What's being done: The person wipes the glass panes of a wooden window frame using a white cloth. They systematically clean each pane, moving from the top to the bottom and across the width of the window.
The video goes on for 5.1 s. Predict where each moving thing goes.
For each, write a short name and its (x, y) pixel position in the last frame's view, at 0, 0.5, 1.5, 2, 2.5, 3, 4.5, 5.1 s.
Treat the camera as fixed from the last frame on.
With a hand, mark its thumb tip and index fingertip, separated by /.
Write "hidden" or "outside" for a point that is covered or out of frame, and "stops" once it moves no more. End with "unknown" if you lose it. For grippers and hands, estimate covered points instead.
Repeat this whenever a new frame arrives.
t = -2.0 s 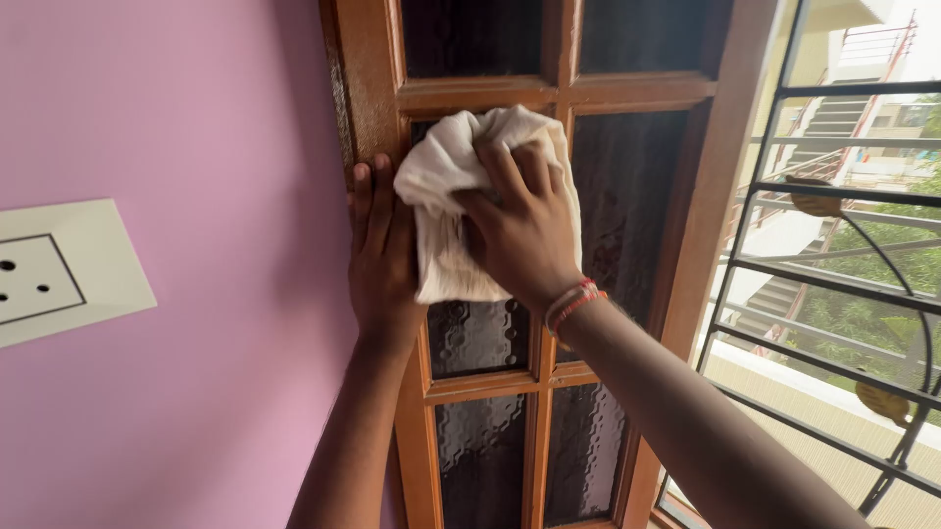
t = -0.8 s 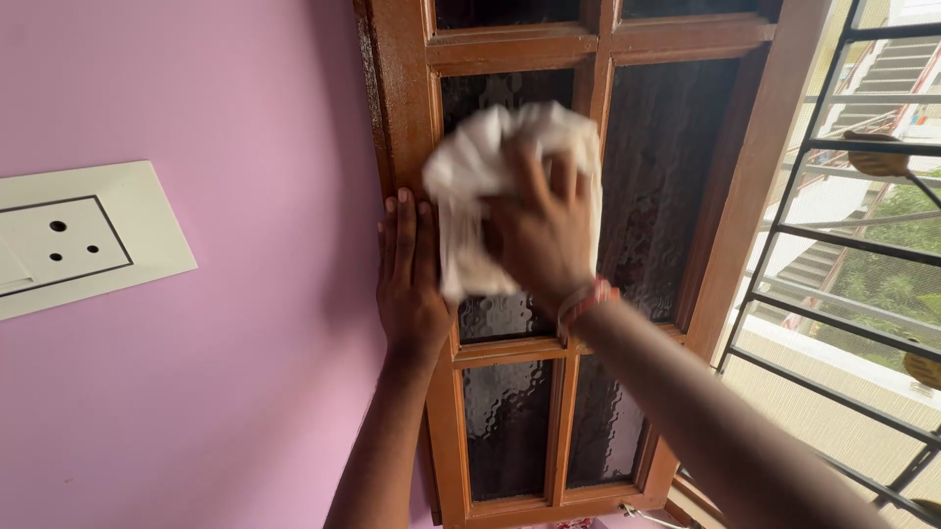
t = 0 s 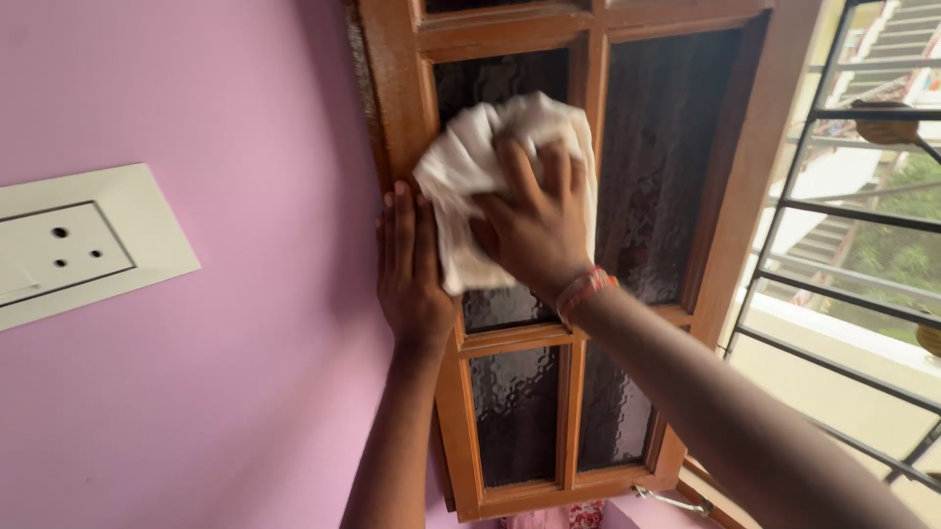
white cloth: (503, 185) (504, 164) (511, 163) (510, 200) (510, 217) (503, 197) (514, 137) (649, 196)
left hand: (454, 236)/(423, 198) (443, 242)/(421, 199) (455, 246)/(425, 205) (453, 237)/(429, 206) (446, 242)/(431, 220) (470, 252)/(430, 211) (452, 241)/(431, 202) (454, 242)/(431, 198)
right hand: (477, 226)/(478, 204) (473, 197)/(479, 174) (485, 190)/(485, 164) (486, 239)/(485, 219) (481, 253)/(475, 225) (481, 229)/(477, 206) (500, 162)/(504, 134) (622, 224)/(642, 202)

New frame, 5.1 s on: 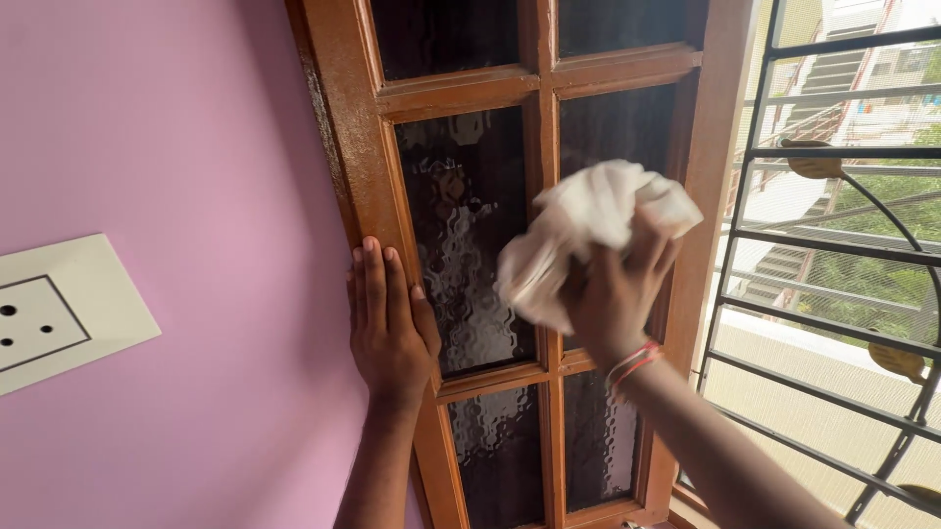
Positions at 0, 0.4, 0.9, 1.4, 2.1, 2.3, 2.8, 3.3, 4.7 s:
white cloth: (591, 235) (606, 184) (609, 201) (621, 170) (608, 188) (619, 126) outside outside outside
left hand: (411, 289)/(386, 249) (410, 289)/(387, 248) (410, 294)/(386, 254) (414, 291)/(390, 253) (411, 291)/(387, 254) (409, 292)/(385, 255) (391, 310)/(365, 277) (399, 311)/(370, 279) (415, 313)/(379, 282)
right hand: (570, 262)/(585, 240) (576, 211)/(584, 195) (583, 223)/(594, 206) (597, 190)/(609, 179) (586, 205)/(596, 170) (596, 154)/(607, 120) outside outside outside

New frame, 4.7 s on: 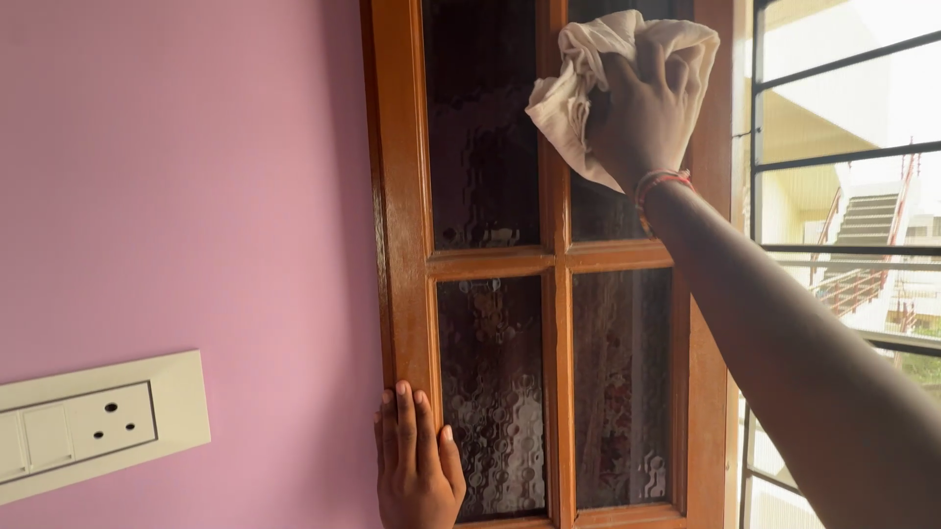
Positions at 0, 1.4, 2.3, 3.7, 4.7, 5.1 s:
white cloth: (620, 91) (609, 135) (611, 146) (592, 89) (606, 176) (592, 139)
right hand: (598, 107)/(599, 75) (598, 149)/(587, 121) (592, 157)/(590, 135) (578, 102)/(569, 71) (584, 198)/(594, 161) (576, 159)/(581, 122)

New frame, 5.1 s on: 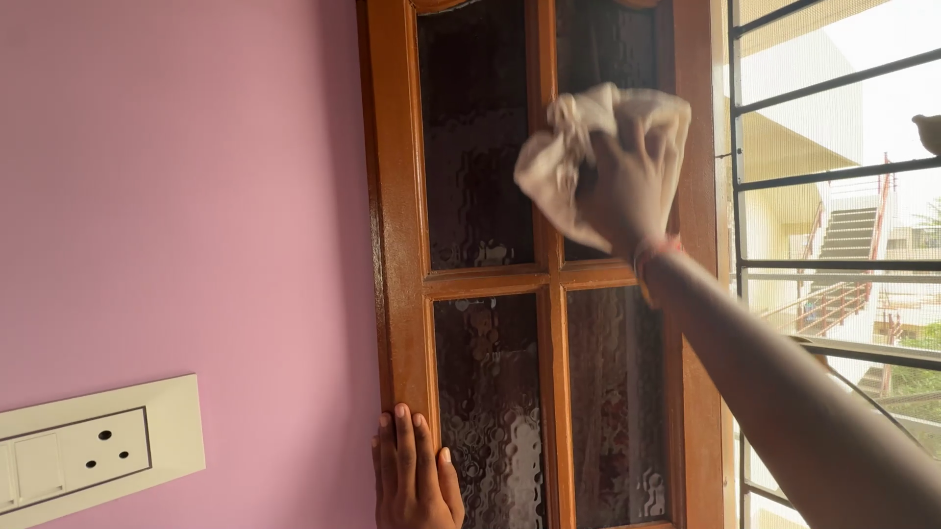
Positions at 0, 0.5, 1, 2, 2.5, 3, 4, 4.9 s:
white cloth: (600, 159) (602, 132) (606, 123) (615, 204) (619, 199) (507, 197) (492, 159) (494, 148)
left hand: (443, 453)/(415, 417) (445, 451)/(418, 415) (447, 449)/(420, 414) (453, 456)/(424, 418) (455, 450)/(428, 414) stops
right hand: (584, 178)/(589, 143) (589, 142)/(587, 106) (588, 144)/(585, 108) (602, 218)/(602, 184) (608, 222)/(601, 185) (482, 211)/(468, 191) (471, 173)/(464, 154) (476, 158)/(466, 135)

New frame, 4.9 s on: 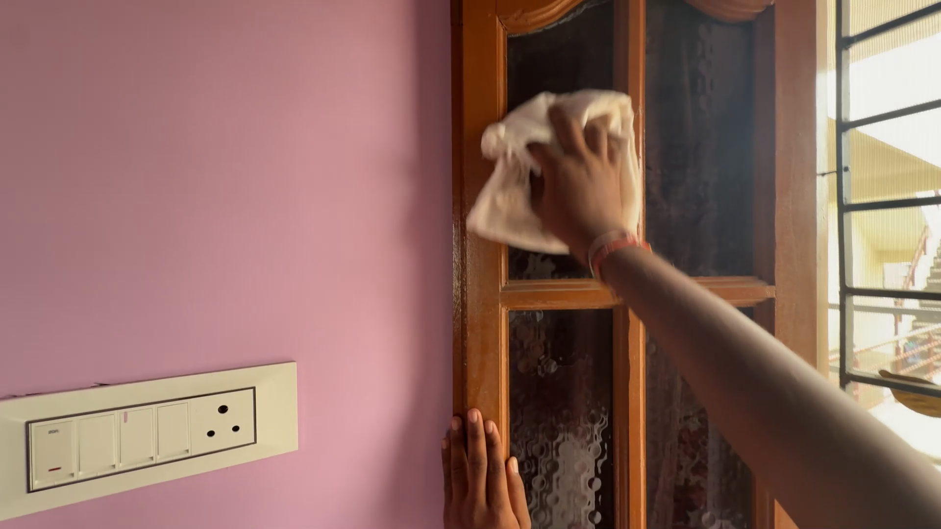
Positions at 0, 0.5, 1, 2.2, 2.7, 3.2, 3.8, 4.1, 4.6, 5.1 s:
white cloth: (556, 168) (555, 207) (553, 177) (546, 135) (550, 183) (546, 228) (554, 217) (545, 153) (556, 179) (561, 227)
left hand: (510, 460)/(487, 423) (514, 467)/(489, 428) (507, 340)/(473, 300) (502, 311)/(480, 269) (501, 310)/(480, 267) (502, 308)/(483, 269) (503, 310)/(489, 277) (502, 309)/(483, 267) (509, 312)/(491, 269) (516, 312)/(499, 277)
right hand: (537, 177)/(530, 154) (533, 212)/(529, 192) (534, 186)/(526, 160) (522, 143)/(516, 119) (531, 196)/(525, 171) (533, 237)/(521, 213) (534, 238)/(529, 210) (524, 159)/(520, 137) (540, 186)/(529, 158) (542, 243)/(537, 214)

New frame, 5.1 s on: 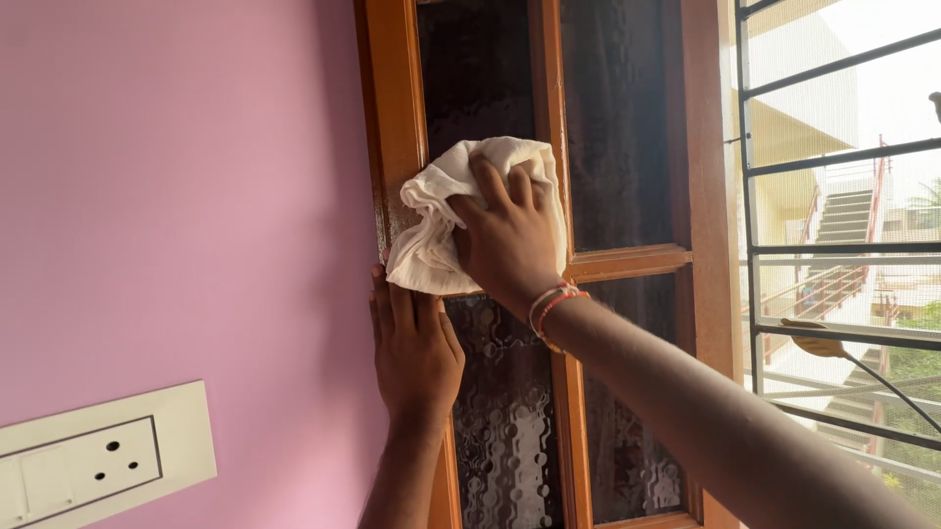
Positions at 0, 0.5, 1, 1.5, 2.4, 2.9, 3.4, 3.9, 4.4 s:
white cloth: (476, 213) (468, 157) (464, 111) (473, 159) (476, 140) (480, 142) (478, 131) (483, 190) (492, 210)
right hand: (459, 231)/(451, 202) (451, 165)/(446, 140) (448, 113)/(441, 93) (454, 166)/(446, 144) (460, 143)/(453, 122) (465, 147)/(454, 121) (463, 135)/(456, 111) (471, 194)/(461, 168) (476, 223)/(463, 198)

